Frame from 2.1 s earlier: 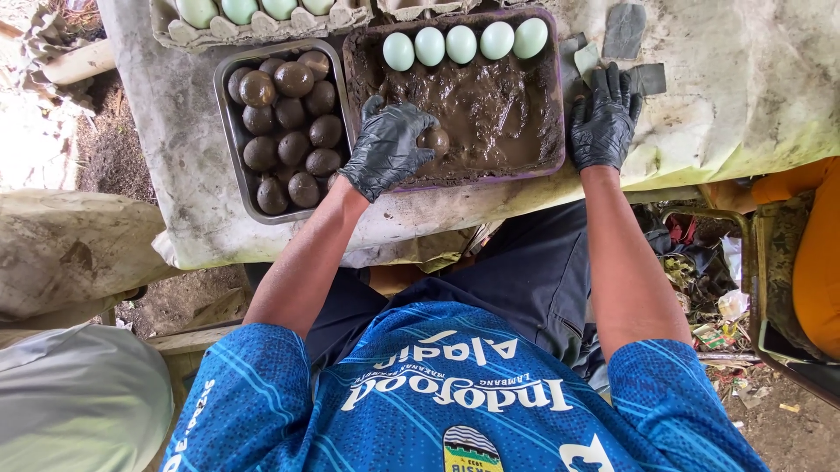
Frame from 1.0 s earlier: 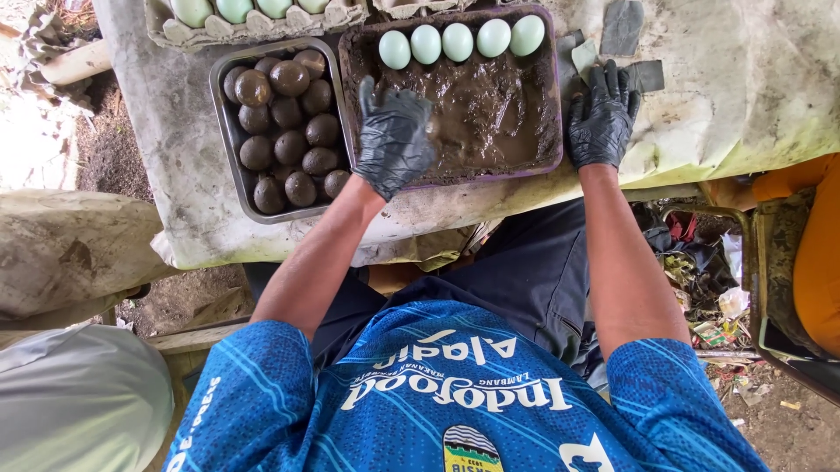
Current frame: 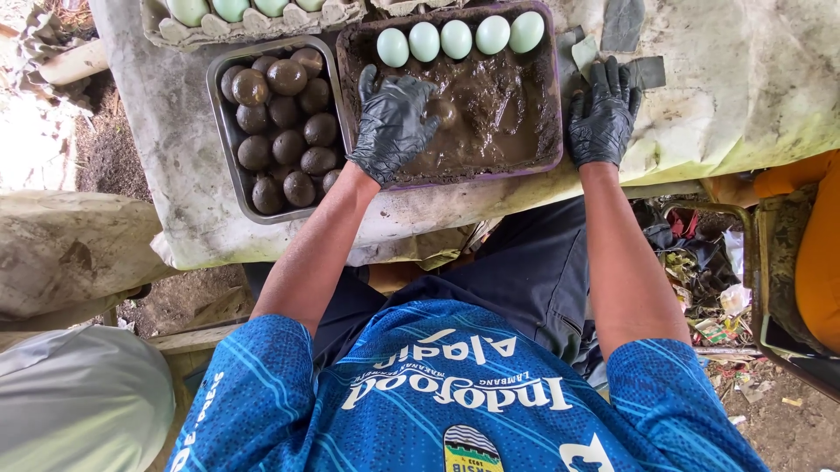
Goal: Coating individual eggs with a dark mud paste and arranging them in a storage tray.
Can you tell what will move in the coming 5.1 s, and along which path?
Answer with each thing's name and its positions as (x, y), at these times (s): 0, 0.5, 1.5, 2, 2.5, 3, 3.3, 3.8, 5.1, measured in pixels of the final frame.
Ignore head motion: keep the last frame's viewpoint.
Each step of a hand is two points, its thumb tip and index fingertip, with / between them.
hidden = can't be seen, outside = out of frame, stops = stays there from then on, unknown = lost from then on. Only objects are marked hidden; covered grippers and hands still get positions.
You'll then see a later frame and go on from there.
mud-coated egg: (441, 114) (434, 133) (450, 136) (479, 115) (451, 126) (422, 139) (325, 139) (266, 131) (262, 121)
left hand: (451, 116)/(430, 93) (435, 124)/(443, 124) (468, 151)/(425, 132) (486, 155)/(437, 95) (527, 141)/(498, 90) (422, 145)/(403, 111) (342, 165)/(320, 120) (279, 153)/(258, 110) (324, 37)/(387, 24)

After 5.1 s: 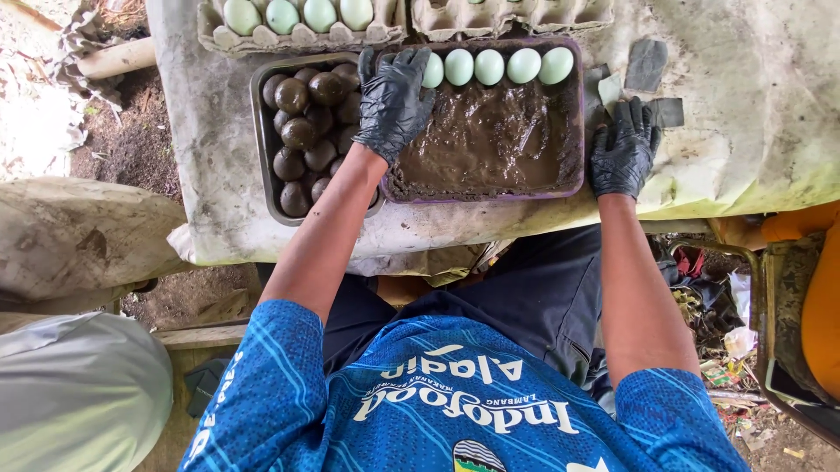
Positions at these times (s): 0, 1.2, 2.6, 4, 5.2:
duck egg: (430, 69) hidden (480, 141) (483, 140) (449, 138)
left hand: (365, 56)/(424, 48) (602, 49)/(599, 44) (454, 147)/(458, 131) (475, 151)/(474, 131) (421, 102)/(430, 119)

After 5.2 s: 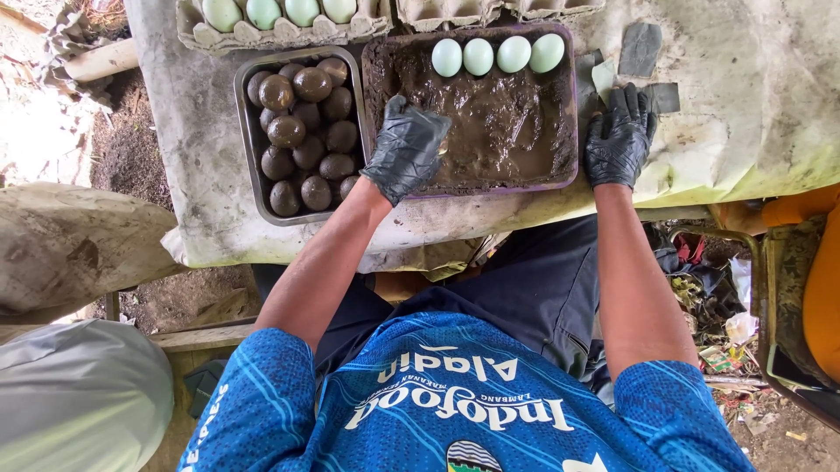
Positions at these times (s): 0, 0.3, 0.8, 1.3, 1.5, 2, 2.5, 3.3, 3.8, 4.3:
duck egg: (438, 142) (465, 147) (459, 134) (452, 148) (457, 145) (467, 139) (458, 142) (465, 150) (458, 141) (459, 149)
left hand: (409, 105)/(419, 122) (467, 155)/(463, 134) (454, 145)/(448, 119) (433, 138)/(426, 142) (450, 157)/(453, 128) (464, 152)/(472, 116) (457, 162)/(458, 128) (457, 169)/(460, 133) (468, 148)/(444, 129) (458, 163)/(455, 133)
right hand: (600, 115)/(616, 88) (595, 117)/(613, 91) (594, 117)/(612, 89) (595, 117)/(612, 89) (594, 116)/(612, 90) (595, 117)/(613, 89) (593, 111)/(610, 92) (594, 112)/(609, 93) (589, 112)/(602, 85) (588, 110)/(599, 84)

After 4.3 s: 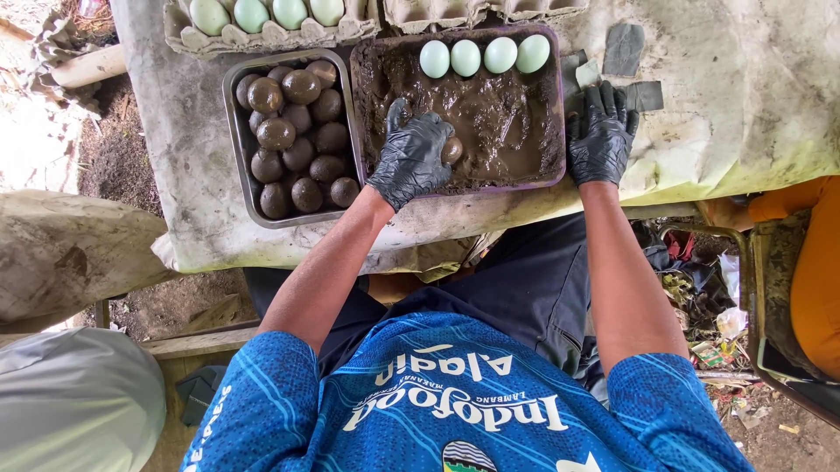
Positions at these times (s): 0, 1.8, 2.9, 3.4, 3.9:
left hand: (450, 164)/(446, 135) (422, 117)/(463, 108) (446, 138)/(458, 105) (435, 130)/(458, 97) (387, 94)/(456, 108)

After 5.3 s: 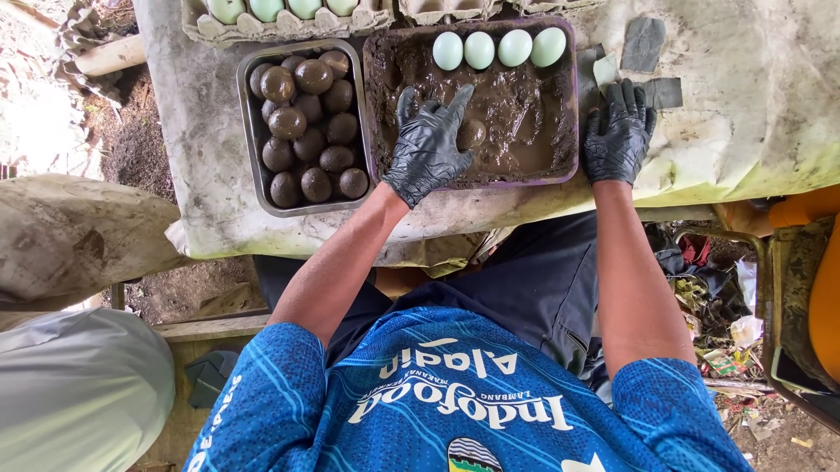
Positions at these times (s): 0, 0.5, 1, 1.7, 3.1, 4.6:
duck egg: (471, 134) (472, 136) (452, 136) (324, 110) stops
duck egg: (448, 51) (448, 51) (448, 51) (448, 51) (448, 51) (457, 110)
left hand: (403, 97)/(451, 89) (411, 89)/(447, 90) (473, 160)/(447, 87) (339, 127)/(301, 64) (380, 51)/(424, 36) (444, 92)/(445, 44)

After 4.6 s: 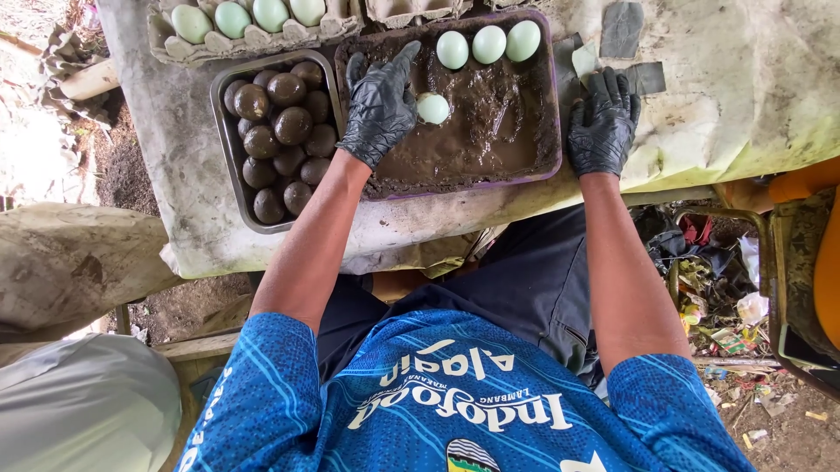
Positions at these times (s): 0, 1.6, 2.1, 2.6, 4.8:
duck egg: (433, 109) (423, 130) (430, 134) (433, 137) (445, 146)
left hand: (420, 91)/(415, 43) (407, 116)/(421, 93) (372, 92)/(425, 84) (428, 97)/(423, 106) (413, 157)/(440, 121)

